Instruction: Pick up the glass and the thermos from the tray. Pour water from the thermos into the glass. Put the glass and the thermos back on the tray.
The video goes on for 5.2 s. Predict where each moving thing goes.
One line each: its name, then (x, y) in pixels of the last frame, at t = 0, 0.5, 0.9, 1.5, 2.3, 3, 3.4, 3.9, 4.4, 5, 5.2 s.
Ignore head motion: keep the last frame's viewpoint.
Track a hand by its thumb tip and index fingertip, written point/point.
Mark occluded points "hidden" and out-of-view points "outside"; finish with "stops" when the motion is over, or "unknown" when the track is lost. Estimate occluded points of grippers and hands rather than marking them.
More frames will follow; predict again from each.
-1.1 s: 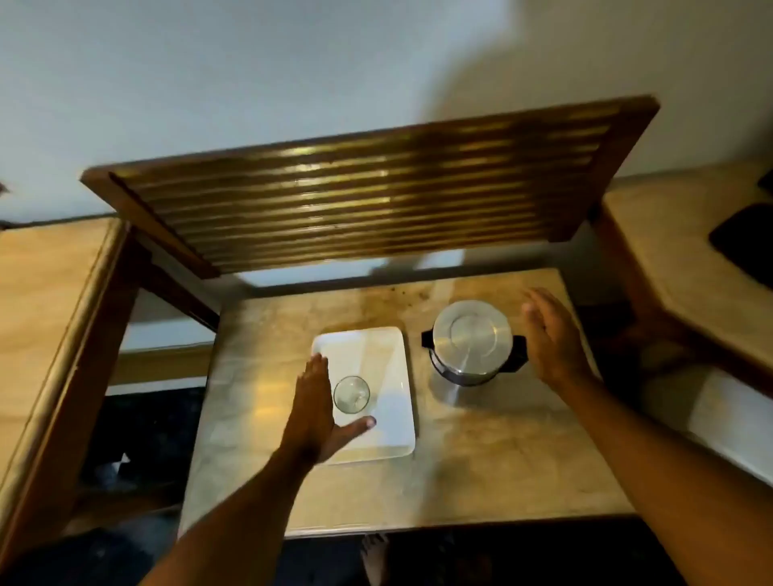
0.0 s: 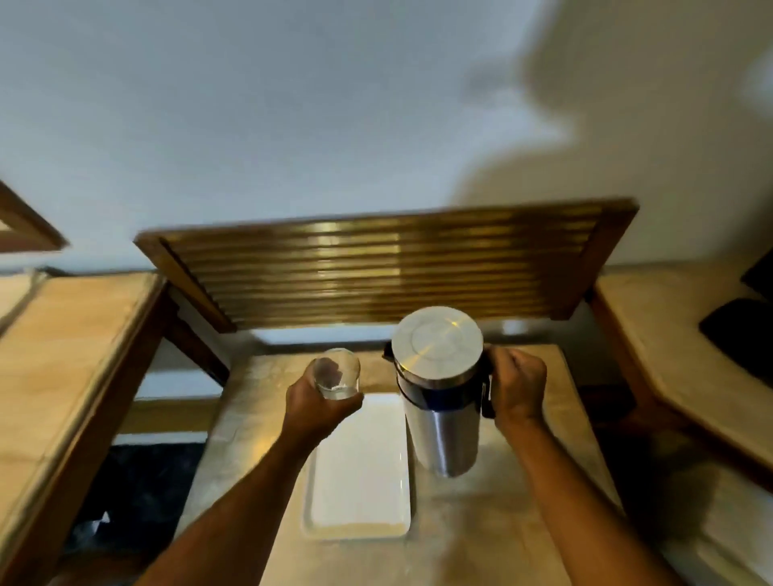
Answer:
clear drinking glass: (338, 377) outside outside outside outside outside outside outside outside (296, 260) (323, 340)
steel thermos with blue band: (440, 389) outside hidden hidden hidden hidden hidden hidden hidden (436, 259) (443, 337)
left hand: (361, 405)/(338, 375) (354, 28)/(284, 1) outside outside outside outside outside outside outside (332, 292)/(307, 243) (349, 370)/(327, 330)
right hand: (489, 348)/(482, 372) outside unknown

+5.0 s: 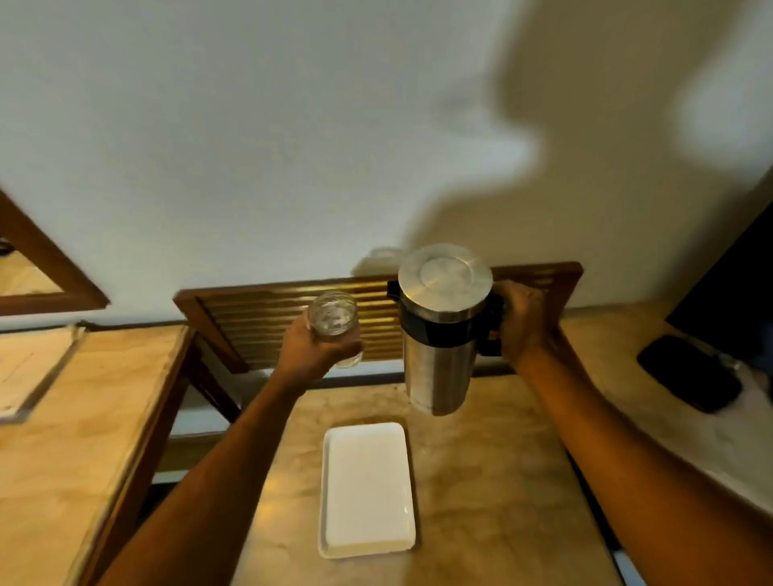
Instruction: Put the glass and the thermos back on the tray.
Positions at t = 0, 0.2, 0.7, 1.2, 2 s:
clear drinking glass: (337, 326) (345, 382) (370, 465) (374, 465) (374, 470)
steel thermos with blue band: (442, 329) (446, 379) (445, 426) (442, 431) (446, 438)
left hand: (364, 349)/(343, 312) (367, 405)/(347, 372) (391, 484)/(369, 456) (395, 482)/(373, 455) (398, 481)/(373, 458)
right hand: (493, 286)/(476, 293) (490, 351)/(478, 355) (481, 413)/(479, 423) (477, 420)/(472, 427) (477, 421)/(473, 438)

